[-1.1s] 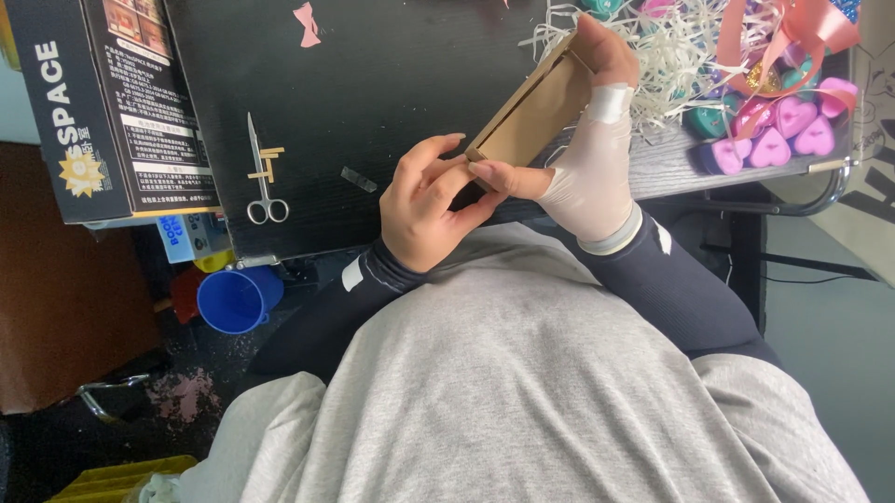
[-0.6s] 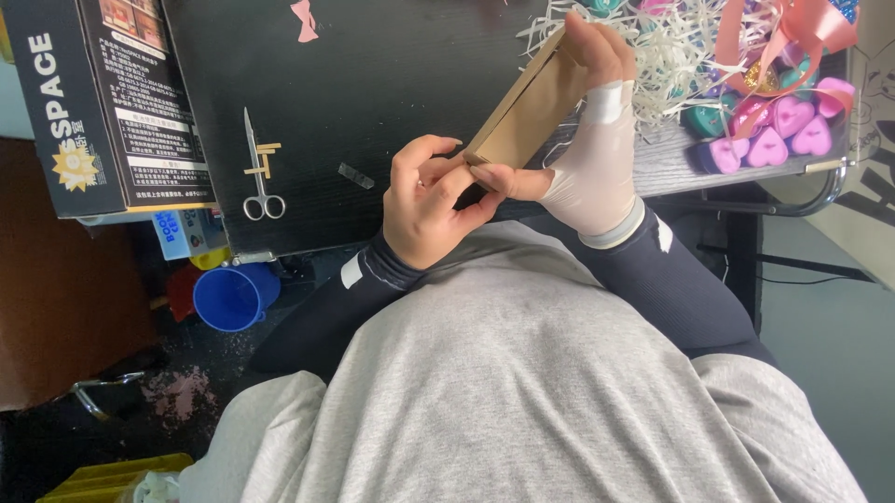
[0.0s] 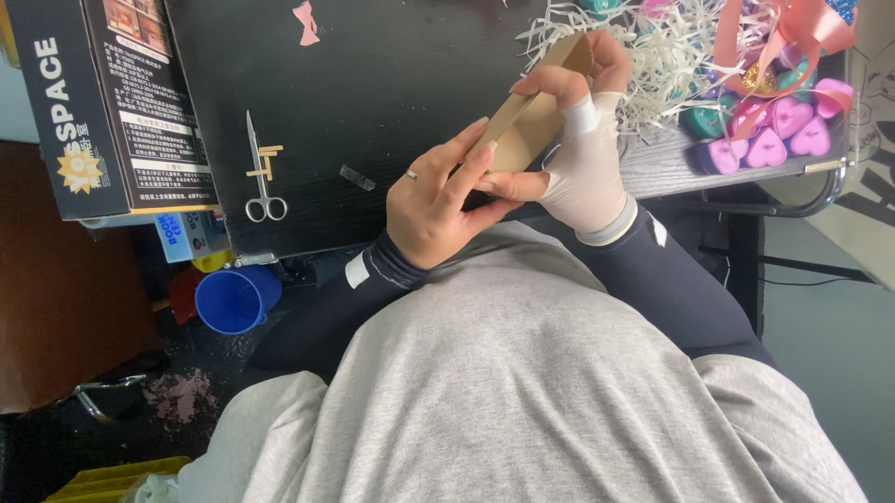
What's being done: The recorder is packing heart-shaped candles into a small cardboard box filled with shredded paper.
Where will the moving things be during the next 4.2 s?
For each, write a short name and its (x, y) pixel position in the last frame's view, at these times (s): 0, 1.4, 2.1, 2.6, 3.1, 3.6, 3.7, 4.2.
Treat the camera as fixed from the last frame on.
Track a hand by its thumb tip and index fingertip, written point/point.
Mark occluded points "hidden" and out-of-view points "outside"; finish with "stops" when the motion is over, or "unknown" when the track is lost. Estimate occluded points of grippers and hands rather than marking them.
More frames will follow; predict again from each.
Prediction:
small plain cardboard box: (531, 115) (519, 157) (524, 161) (520, 156) (519, 152) (507, 153) (508, 152) (500, 156)
left hand: (509, 186)/(489, 142) (471, 191)/(466, 125) (476, 189)/(469, 137) (478, 190)/(476, 165) (478, 190)/(477, 164) (486, 190)/(493, 152) (485, 190)/(493, 154) (475, 228)/(438, 110)
right hand: (477, 183)/(529, 92) (579, 177)/(587, 127) (578, 240)/(583, 150) (558, 185)/(580, 150) (542, 210)/(572, 131) (505, 205)/(476, 118) (500, 198)/(480, 116) (512, 197)/(488, 188)

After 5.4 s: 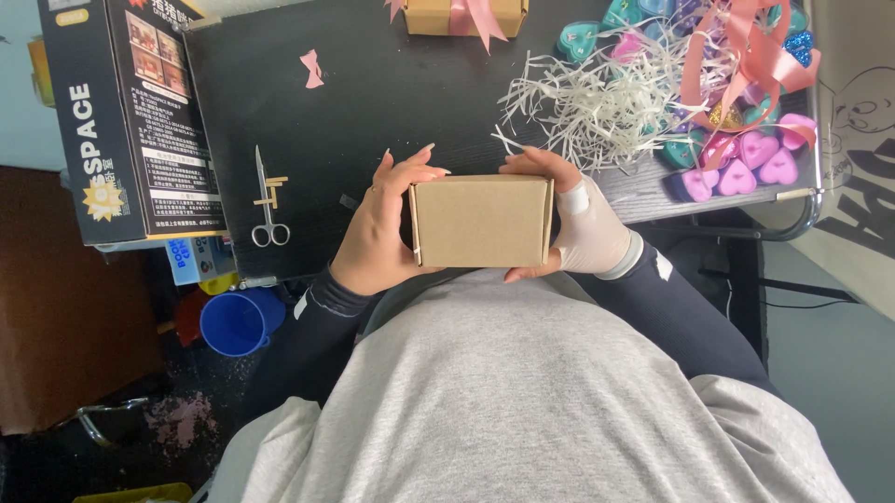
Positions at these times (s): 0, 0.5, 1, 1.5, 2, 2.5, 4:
small plain cardboard box: (481, 221) (475, 213) (478, 200) (414, 156) (399, 164) (445, 182) (506, 165)
white shredded paper: (598, 103) (598, 103) (598, 103) (598, 103) (604, 106) (617, 88) outside
long loose pink ribbon: (752, 59) (752, 59) (752, 59) (752, 59) (752, 59) (752, 59) (786, 39)
left hand: (461, 261)/(430, 175) (475, 267)/(432, 171) (475, 264)/(422, 148) (429, 225)/(348, 142) (413, 223)/(333, 152) (454, 238)/(386, 161) (499, 218)/(457, 129)
right hand: (511, 287)/(525, 156) (502, 269)/(515, 169) (503, 266)/(523, 140) (568, 244)/(603, 114) (580, 185)/(597, 178) (635, 101)/(615, 86) outside

